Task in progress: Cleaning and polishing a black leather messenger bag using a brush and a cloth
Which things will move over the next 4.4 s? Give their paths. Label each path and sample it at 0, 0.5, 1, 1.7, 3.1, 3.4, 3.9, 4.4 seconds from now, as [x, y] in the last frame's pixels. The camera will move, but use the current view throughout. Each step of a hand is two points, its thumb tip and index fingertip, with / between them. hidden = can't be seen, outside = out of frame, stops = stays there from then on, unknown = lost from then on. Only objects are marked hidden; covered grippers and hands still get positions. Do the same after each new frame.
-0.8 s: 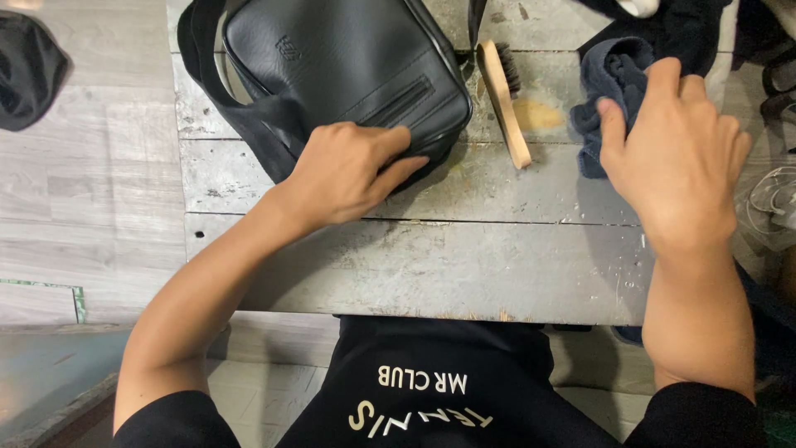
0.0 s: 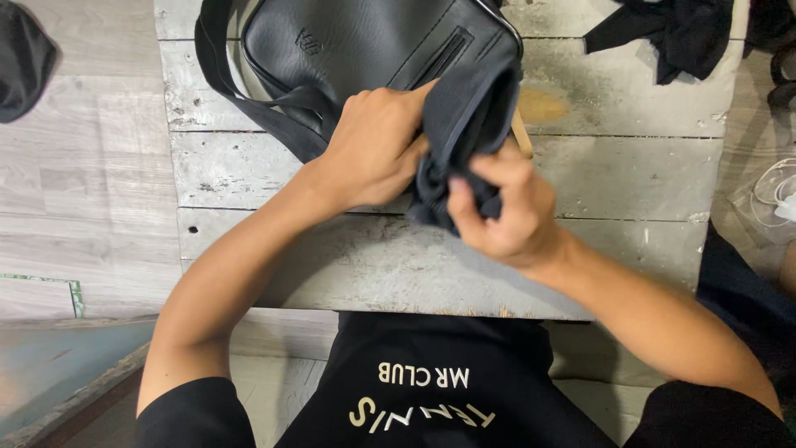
black leather messenger bag: [373, 62] [373, 57] [366, 61] [372, 70] [348, 90] [340, 77] [336, 82] [338, 91]
dark grey cloth: [463, 139] [433, 183] [419, 196] [475, 156] [543, 123] [499, 141] [482, 218] [534, 186]
left hand: [452, 122]/[427, 123] [468, 88]/[409, 116] [456, 55]/[395, 101] [442, 146]/[390, 159] [454, 153]/[446, 180] [466, 153]/[434, 169] [456, 166]/[432, 178] [457, 178]/[435, 186]
right hand: [464, 179]/[486, 158] [420, 211]/[425, 212] [420, 217]/[401, 201] [516, 180]/[513, 138] [562, 79]/[537, 81] [489, 125]/[487, 114] [456, 179]/[463, 189] [509, 156]/[508, 160]

